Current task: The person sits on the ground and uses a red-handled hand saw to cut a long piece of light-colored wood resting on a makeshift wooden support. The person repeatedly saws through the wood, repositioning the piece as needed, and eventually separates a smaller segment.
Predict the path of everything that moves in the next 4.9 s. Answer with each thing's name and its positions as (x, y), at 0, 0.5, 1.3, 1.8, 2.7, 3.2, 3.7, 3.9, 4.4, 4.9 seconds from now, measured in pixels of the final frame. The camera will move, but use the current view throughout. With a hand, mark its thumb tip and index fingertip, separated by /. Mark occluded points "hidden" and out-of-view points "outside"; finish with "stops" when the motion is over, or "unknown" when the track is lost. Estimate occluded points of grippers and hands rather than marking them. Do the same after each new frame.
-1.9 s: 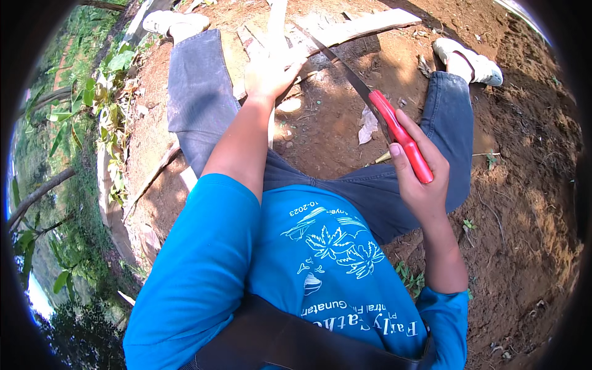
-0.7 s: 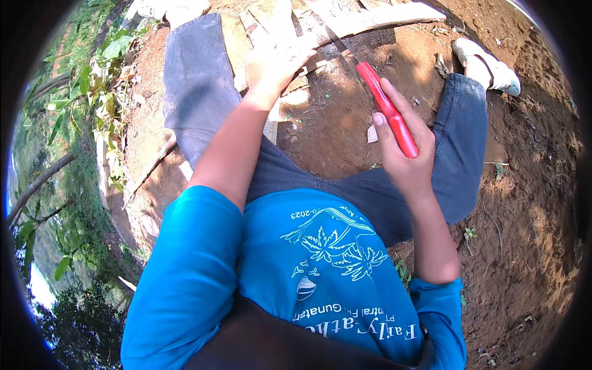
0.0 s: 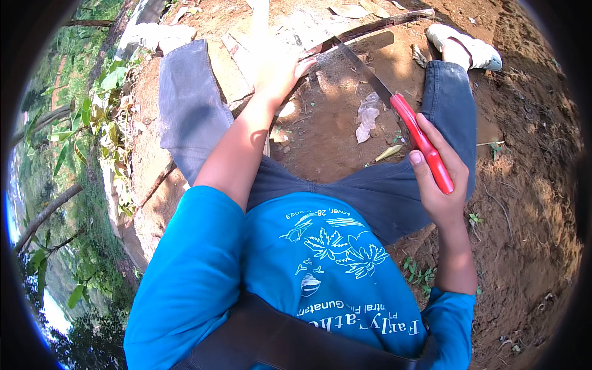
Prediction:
red-handled hand saw: (393, 100) (408, 122) (355, 67) (376, 92) (389, 90) (390, 100) (389, 102) (348, 49) (409, 130) (348, 47)
tapered reddish wooden plank: (259, 91) (264, 93) (270, 69) (257, 95) (257, 93) (254, 95) stops
left hand: (312, 61)/(294, 54) (311, 75)/(305, 61) (299, 64)/(285, 54) (299, 74)/(300, 67) (300, 74)/(298, 65) (300, 72)/(298, 65) (301, 80)/(301, 68) (301, 75)/(300, 66) (301, 77)/(299, 71) (297, 65)/(295, 56)
right hand: (415, 151)/(422, 116) (428, 178)/(436, 142) (364, 112)/(372, 80) (392, 135)/(400, 105) (403, 133)/(411, 108) (406, 145)/(413, 118) (408, 149)/(415, 120) (362, 82)/(364, 57) (425, 181)/(433, 155) (366, 89)/(368, 63)

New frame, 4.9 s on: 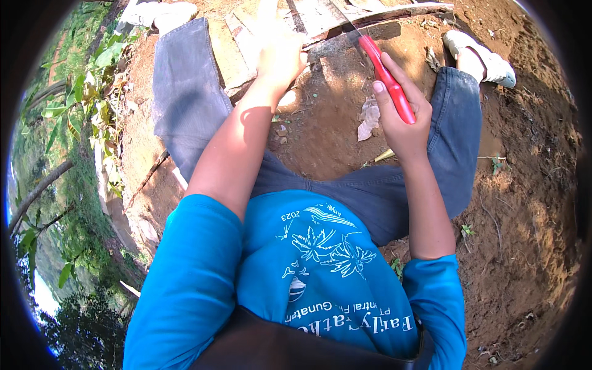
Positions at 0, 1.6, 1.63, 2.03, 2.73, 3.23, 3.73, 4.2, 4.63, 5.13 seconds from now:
red-handled hand saw: (363, 41) (385, 60) (391, 64) (455, 89) (462, 91) (467, 102) (463, 97) (478, 93) (408, 53) (364, 56)
tapered reddish wooden plank: (248, 81) (262, 45) (263, 45) (238, 63) (270, 46) (240, 56) (246, 62) (243, 72) stops
short wooden block: hidden hidden hidden hidden (373, 10) (370, 18) (378, 3) outside (270, 70) (361, 79)
left hand: (302, 52)/(300, 42) (302, 49)/(281, 38) (304, 50)/(282, 37) (294, 61)/(277, 36) (371, 29)/outside (361, 33)/(363, 3) (372, 19)/outside outside (273, 72)/(296, 65) (358, 98)/(321, 53)
right hand: (377, 88)/(383, 61) (408, 120)/(418, 90) (417, 127)/(428, 97) (476, 147)/(481, 122) (485, 133)/(487, 110) (486, 147)/(487, 120) (482, 142)/(483, 119) (487, 150)/(490, 130) (390, 93)/(400, 75) (368, 101)/(338, 91)

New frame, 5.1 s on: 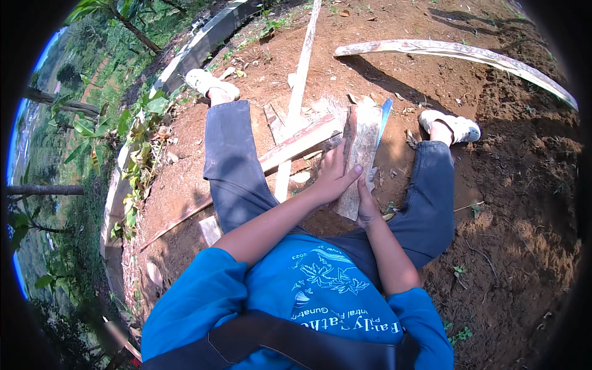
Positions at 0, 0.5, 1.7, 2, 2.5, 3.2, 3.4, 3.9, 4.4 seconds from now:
tapered reddish wooden plank: (268, 162) (267, 166) (263, 164) (257, 157) (201, 208) (205, 194) (198, 204) (198, 199) (219, 203)
short wooden block: (359, 157) (366, 164) (371, 165) (370, 166) (365, 165) (365, 168) (359, 165) (357, 166) (366, 161)
left hand: (356, 170)/(333, 139) (209, 181)/(208, 170) (220, 195)/(214, 182) (212, 190)/(208, 181) (195, 212)/(192, 201) (206, 202)/(198, 189) (198, 213)/(190, 199) (196, 214)/(189, 196) (274, 78)/(274, 63)
right hand: (363, 171)/(343, 169) (360, 170)/(350, 165) (362, 169)/(360, 164) (362, 170)/(361, 165) (361, 170)/(359, 167) (359, 175)/(356, 170) (351, 175)/(350, 170) (350, 173)/(348, 170) (360, 167)/(355, 162)

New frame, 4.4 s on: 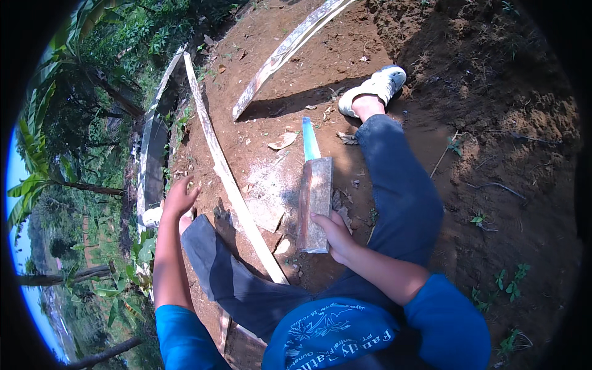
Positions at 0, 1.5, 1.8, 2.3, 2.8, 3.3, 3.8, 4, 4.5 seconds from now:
short wooden block: (315, 203) (328, 193) (328, 193) (326, 183) (345, 165) (422, 104) (390, 84) (375, 91) (374, 103)
long pale plank with bark: (301, 35) (346, 14) outside outside (401, 35) (363, 89) (333, 103) (327, 134) (281, 104)
left hand: (199, 190)/(190, 176) (282, 98)/(265, 80) (274, 69)/(249, 53) (208, 146)/(184, 117) (218, 262)/(192, 241) (219, 299)/(199, 285) (229, 313)/(206, 276) (251, 243)/(217, 199) (240, 181)/(210, 155)
right hand: (312, 215)/(308, 210) (328, 207)/(324, 200) (326, 208)/(322, 199) (321, 194)/(319, 188) (338, 178)/(338, 172) (430, 115)/(415, 102) (390, 92)/(380, 81) (373, 98)/(365, 86) (377, 110)/(369, 100)

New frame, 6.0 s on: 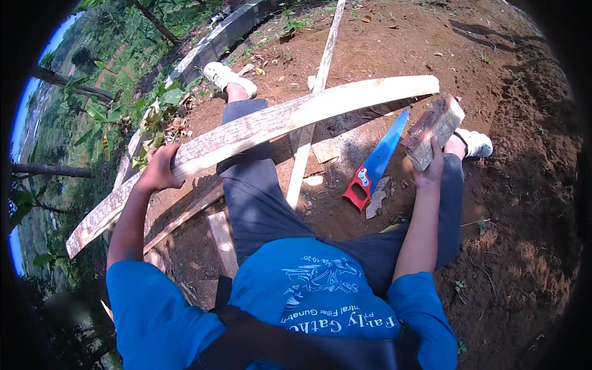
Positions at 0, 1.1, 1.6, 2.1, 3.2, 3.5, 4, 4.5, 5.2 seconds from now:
short wooden block: (433, 129) (362, 123) (364, 118) (366, 109) (358, 121) (360, 123) (359, 129) (353, 129) (359, 121)
long pale plank with bark: (254, 128) (290, 140) (304, 129) (287, 132) (273, 142) (277, 143) (283, 140) (288, 144) (299, 133)
left hand: (182, 182)/(182, 145) (223, 177)/(215, 132) (290, 153)/(300, 111) (263, 159)/(279, 119) (335, 152)/(335, 116) (335, 147)/(342, 117) (333, 152)/(342, 118) (330, 145)/(336, 120) (329, 133)/(334, 123)
right hand: (434, 138)/(428, 129) (356, 128)/(365, 130) (355, 123)/(360, 124) (353, 107)/(363, 114) (350, 134)/(345, 145) (383, 124)/(387, 124) (371, 132)/(386, 124) (390, 128)/(388, 118) (390, 127)/(395, 108)

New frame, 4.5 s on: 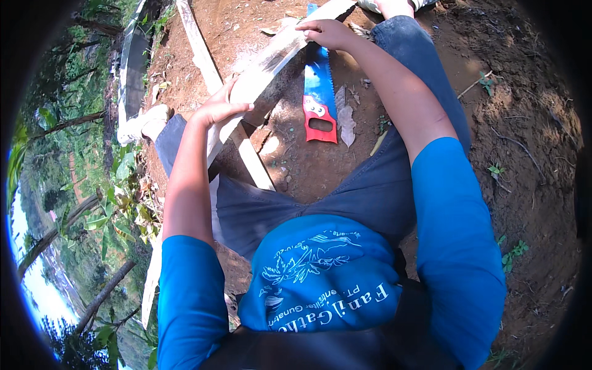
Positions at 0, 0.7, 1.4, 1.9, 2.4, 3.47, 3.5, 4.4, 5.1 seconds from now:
short wooden block: (265, 69) (263, 58) (264, 71) (262, 73) (263, 74) (262, 73) (262, 73) (262, 49) (248, 65)
long pale plank with bark: (217, 139) (216, 124) (219, 142) (218, 145) (220, 145) (222, 139) (222, 139) (228, 115) (190, 156)
left hand: (252, 107)/(243, 76) (239, 99)/(242, 80) (240, 122)/(223, 90) (235, 131)/(220, 98) (240, 127)/(218, 99) (239, 126)/(219, 100) (239, 126)/(219, 100) (258, 89)/(233, 49) (241, 113)/(211, 76)
right hand: (303, 37)/(294, 28) (305, 35)/(293, 14) (310, 43)/(301, 27) (309, 43)/(301, 29) (309, 42)/(300, 28) (308, 44)/(300, 29) (308, 44)/(300, 29) (304, 30)/(295, 18) (292, 46)/(279, 30)

